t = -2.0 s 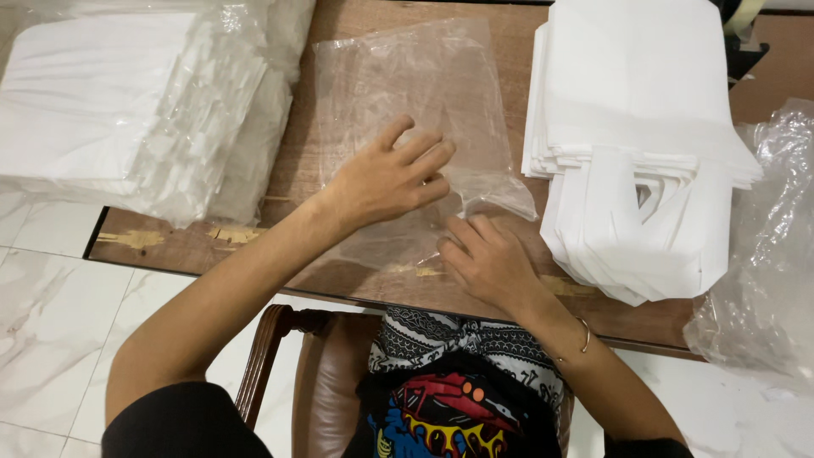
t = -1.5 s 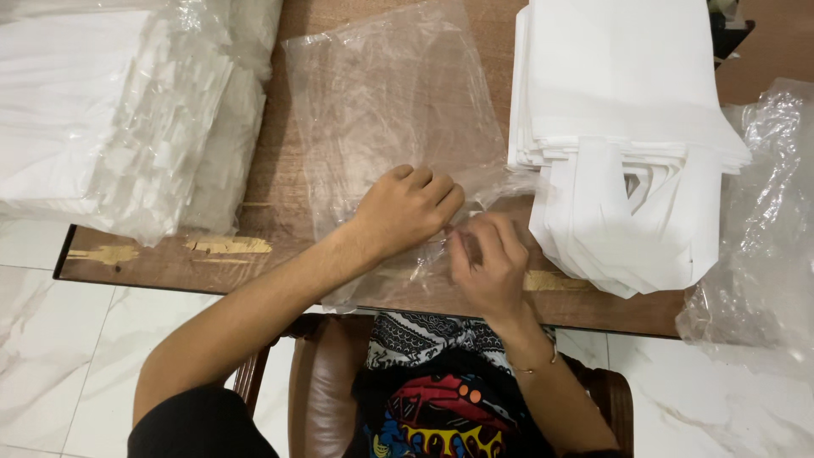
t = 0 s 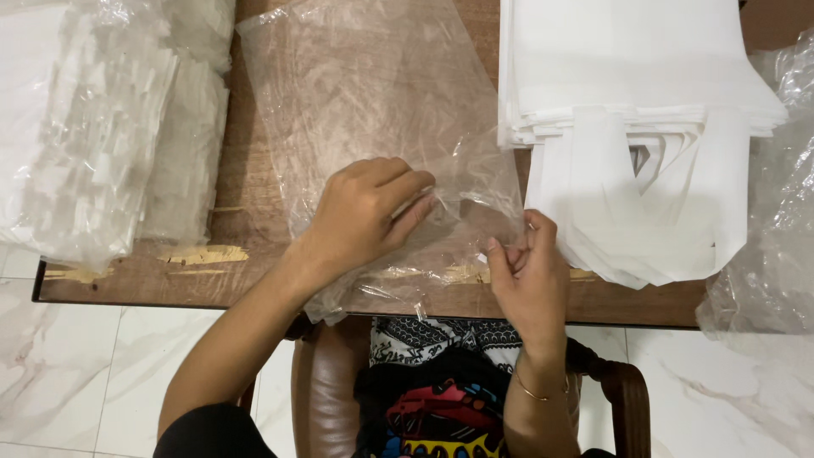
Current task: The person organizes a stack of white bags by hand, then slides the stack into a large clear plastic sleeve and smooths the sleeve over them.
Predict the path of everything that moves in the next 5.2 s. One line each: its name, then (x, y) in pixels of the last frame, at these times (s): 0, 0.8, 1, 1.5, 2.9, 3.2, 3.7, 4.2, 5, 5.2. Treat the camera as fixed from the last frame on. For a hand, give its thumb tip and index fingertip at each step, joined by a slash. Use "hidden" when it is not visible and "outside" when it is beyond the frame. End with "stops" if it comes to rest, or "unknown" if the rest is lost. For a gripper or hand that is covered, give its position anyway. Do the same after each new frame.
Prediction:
large clear plastic sleeve: (379, 142) (349, 149) (346, 142) (334, 114) (349, 118) (351, 121) (347, 118) (354, 117) (359, 122) (359, 122)
left hand: (433, 199)/(430, 186) (350, 271)/(349, 256) (343, 239)/(349, 227) (334, 220)/(339, 225) (413, 237)/(400, 217) (422, 246)/(401, 214) (404, 225)/(397, 203) (409, 226)/(399, 205) (423, 218)/(409, 204) (421, 218)/(407, 204)
right hand: (495, 244)/(524, 219) (461, 246)/(453, 233) (441, 238)/(432, 223) (421, 229)/(418, 226) (444, 227)/(436, 231) (441, 219)/(435, 225) (441, 246)/(451, 219) (434, 234)/(467, 203) (448, 257)/(472, 230) (451, 259)/(471, 233)

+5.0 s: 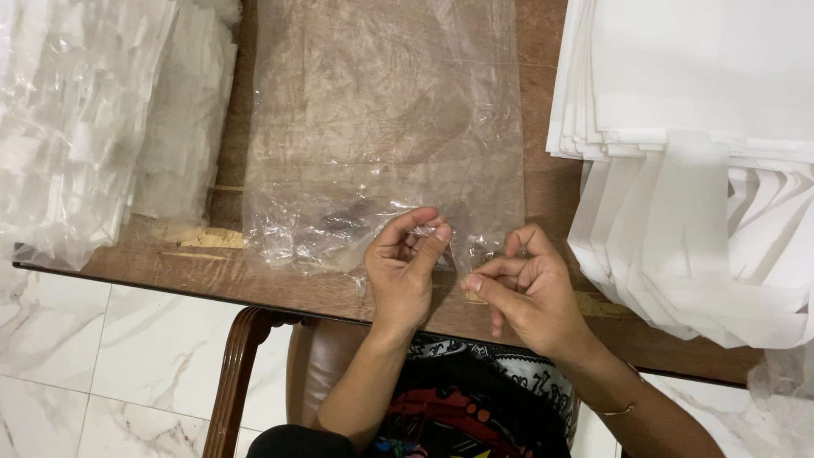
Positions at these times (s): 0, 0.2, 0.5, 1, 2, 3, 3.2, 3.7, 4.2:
large clear plastic sleeve: (385, 112) (386, 113) (388, 112) (389, 110) (390, 110) (392, 113) (385, 113) (365, 117) (370, 123)
left hand: (447, 232)/(432, 213) (445, 233)/(430, 213) (449, 250)/(413, 206) (452, 271)/(415, 210) (449, 271)/(420, 217) (370, 287)/(359, 239) (361, 247)/(372, 233) (361, 257)/(363, 256) (382, 278)/(389, 267)
right hand: (472, 283)/(503, 253) (475, 285)/(501, 258) (503, 301)/(511, 274) (463, 264)/(476, 247) (456, 240)/(444, 240) (521, 196)/(508, 201) (489, 209)/(491, 199) (373, 281)/(385, 262) (380, 298)/(379, 303)

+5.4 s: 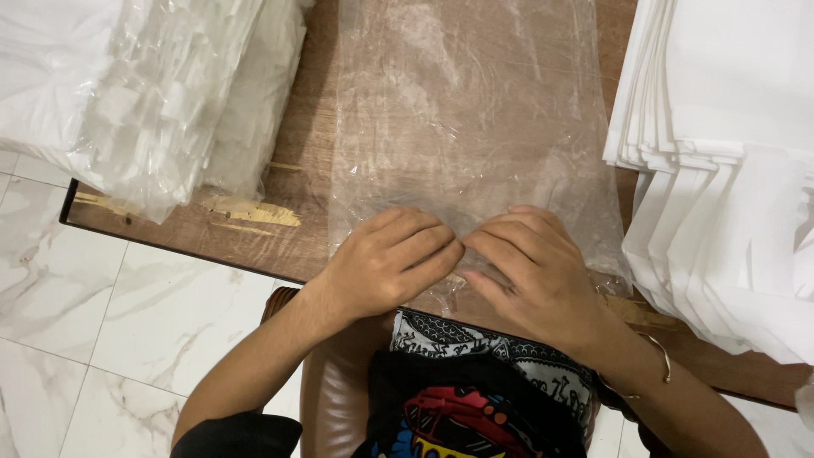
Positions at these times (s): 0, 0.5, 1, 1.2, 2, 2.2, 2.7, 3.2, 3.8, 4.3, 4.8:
large clear plastic sleeve: (471, 109) (473, 110) (470, 108) (470, 108) (467, 124) (459, 132) (448, 142) (448, 140) (455, 135) (448, 142) (445, 143)
left hand: (463, 253)/(460, 249) (460, 272)/(470, 254) (474, 258)/(472, 255) (477, 259)/(476, 253) (366, 268)/(382, 236) (360, 274)/(361, 250) (358, 281)/(356, 270) (367, 279)/(362, 246) (361, 280)/(350, 239) (339, 271)/(338, 266) (344, 291)/(350, 288)
right hand: (461, 263)/(468, 240) (474, 246)/(472, 235) (480, 260)/(473, 225) (490, 249)/(479, 235) (503, 225)/(489, 229) (497, 222)/(491, 225) (429, 232)/(429, 230) (373, 253)/(375, 261) (387, 223)/(396, 221) (379, 257)/(368, 243) (365, 260)/(365, 256)

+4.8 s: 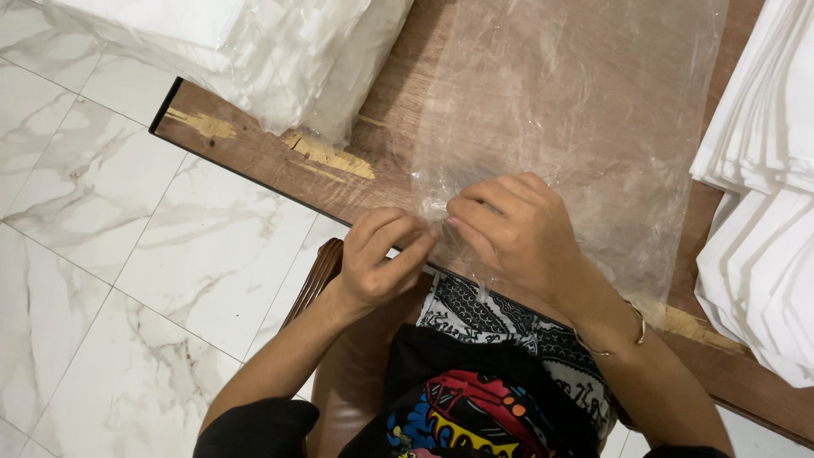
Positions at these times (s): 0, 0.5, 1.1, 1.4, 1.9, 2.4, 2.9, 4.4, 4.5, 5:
large clear plastic sleeve: (566, 112) (567, 114) (565, 118) (559, 131) (564, 149) (557, 143) (558, 146) (574, 135) (573, 135) (582, 136)
left hand: (428, 240)/(433, 238) (428, 231)/(436, 227) (427, 233)/(433, 219) (418, 216)/(426, 216) (436, 251)/(437, 239) (467, 290)/(485, 267) (466, 293)/(494, 262) (599, 324)/(612, 257) (598, 323)/(609, 255) (611, 311)/(603, 276)
right hand: (454, 214)/(452, 211) (450, 219)/(448, 216) (448, 245)/(450, 231) (559, 263)/(542, 227) (501, 316)/(495, 308) (496, 294)/(491, 287) (499, 267)/(505, 263) (643, 306)/(656, 288) (634, 312)/(652, 290) (659, 267)/(645, 260)

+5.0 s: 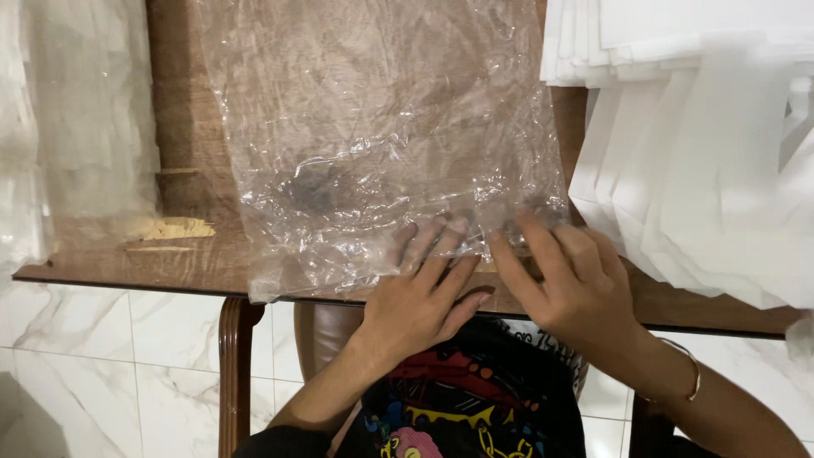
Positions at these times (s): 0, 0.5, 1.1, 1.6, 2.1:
large clear plastic sleeve: (379, 108) (384, 110) (360, 110) (334, 89) (330, 102)
left hand: (492, 293)/(473, 256) (395, 263)/(400, 250) (360, 283)/(372, 266) (352, 363)/(364, 348) outside
right hand: (517, 234)/(498, 234) (502, 241)/(494, 243) (402, 286)/(389, 233) (329, 29)/outside outside

